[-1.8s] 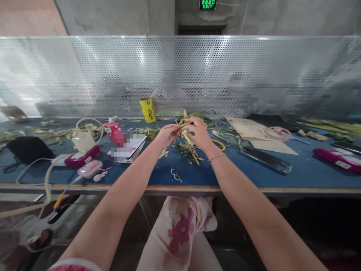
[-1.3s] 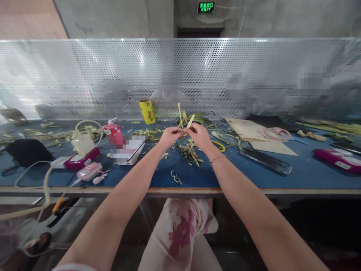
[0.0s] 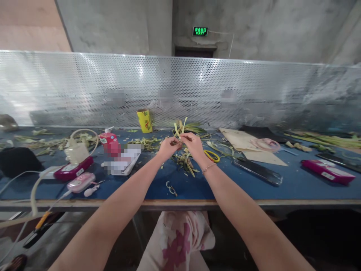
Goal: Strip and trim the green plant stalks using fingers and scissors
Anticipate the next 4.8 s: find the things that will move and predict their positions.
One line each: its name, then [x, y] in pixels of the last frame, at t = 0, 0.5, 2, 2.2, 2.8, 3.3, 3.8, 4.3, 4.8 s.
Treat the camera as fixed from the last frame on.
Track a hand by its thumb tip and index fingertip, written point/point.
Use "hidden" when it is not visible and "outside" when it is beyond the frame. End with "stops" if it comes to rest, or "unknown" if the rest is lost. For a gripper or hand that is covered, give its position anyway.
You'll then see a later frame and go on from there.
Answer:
left hand: [181, 143]/[179, 144] [179, 136]/[176, 142] [183, 147]/[181, 145] [182, 148]/[183, 142] [182, 139]/[181, 139] [181, 139]/[179, 140] [179, 138]/[177, 139] [175, 137]/[173, 137] [178, 132]/[178, 138]
right hand: [181, 137]/[180, 136] [178, 140]/[182, 133] [184, 140]/[188, 143] [185, 140]/[189, 142] [182, 139]/[187, 142] [187, 131]/[186, 137] [187, 133]/[185, 140] [190, 131]/[190, 138] [188, 132]/[185, 135]

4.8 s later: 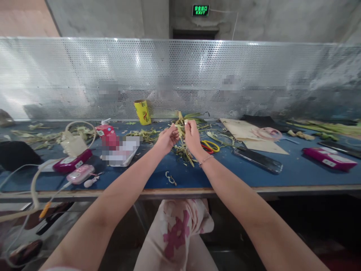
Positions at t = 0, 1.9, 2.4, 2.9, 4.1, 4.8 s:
left hand: [176, 123]/[176, 129] [167, 121]/[166, 129] [173, 123]/[171, 130] [171, 123]/[171, 131] [171, 127]/[171, 132] [165, 126]/[165, 131]
right hand: [186, 123]/[184, 126] [185, 121]/[185, 127] [191, 119]/[190, 126] [178, 127]/[181, 134] [177, 127]/[183, 134] [176, 125]/[180, 131]

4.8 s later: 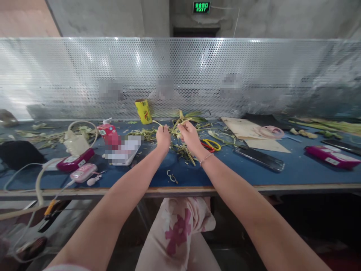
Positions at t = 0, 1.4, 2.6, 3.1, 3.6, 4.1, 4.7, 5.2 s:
left hand: [167, 125]/[167, 130] [167, 121]/[166, 128] [175, 126]/[170, 131] [181, 129]/[176, 135] [183, 129]/[176, 137] [182, 129]/[177, 135] [177, 125]/[173, 130] [176, 125]/[176, 130]
right hand: [178, 124]/[182, 129] [177, 129]/[178, 130] [177, 129]/[179, 136] [181, 128]/[183, 133] [182, 127]/[183, 132] [181, 125]/[184, 131] [177, 136]/[179, 133] [181, 132]/[181, 134]

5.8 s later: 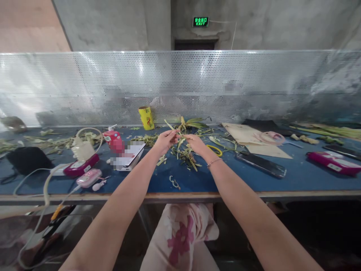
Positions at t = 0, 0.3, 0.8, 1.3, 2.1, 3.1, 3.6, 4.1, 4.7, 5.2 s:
left hand: [177, 131]/[180, 131] [182, 141]/[181, 143] [181, 139]/[178, 139] [182, 139]/[177, 140] [179, 140]/[175, 139] [183, 140]/[182, 142] [178, 135]/[178, 137] [179, 141]/[178, 144] [186, 147]/[183, 151] [188, 146]/[184, 149]
right hand: [187, 139]/[180, 137] [188, 139]/[179, 137] [183, 143]/[178, 139] [181, 145]/[176, 134] [178, 147]/[175, 139] [184, 136]/[186, 136] [184, 140]/[184, 142] [185, 134]/[183, 133] [182, 138]/[179, 136] [183, 137]/[179, 139]

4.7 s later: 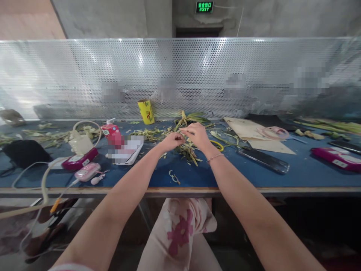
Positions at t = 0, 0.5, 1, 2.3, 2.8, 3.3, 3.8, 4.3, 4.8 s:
left hand: [186, 141]/[183, 145] [188, 140]/[184, 143] [188, 140]/[185, 141] [182, 127]/[179, 132] [180, 128]/[178, 132] [183, 131]/[180, 133] stops
right hand: [182, 132]/[179, 130] [183, 131]/[179, 133] [181, 131]/[185, 135] [185, 126]/[182, 132] [186, 124]/[183, 131] [184, 131]/[191, 137] [186, 134]/[192, 138] [185, 136]/[191, 140] [183, 136]/[186, 138]

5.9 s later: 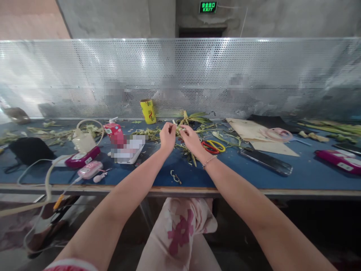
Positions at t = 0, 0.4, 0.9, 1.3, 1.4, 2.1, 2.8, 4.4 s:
left hand: [175, 125]/[175, 129] [175, 126]/[176, 130] [177, 127]/[178, 131] [179, 128]/[179, 131] [181, 129]/[181, 132] stops
right hand: [179, 130]/[178, 126] [181, 128]/[177, 127] [179, 129]/[179, 131] [182, 129]/[180, 132] [184, 129]/[183, 136] [183, 129]/[182, 133] [183, 129]/[185, 131] [186, 128]/[184, 123]

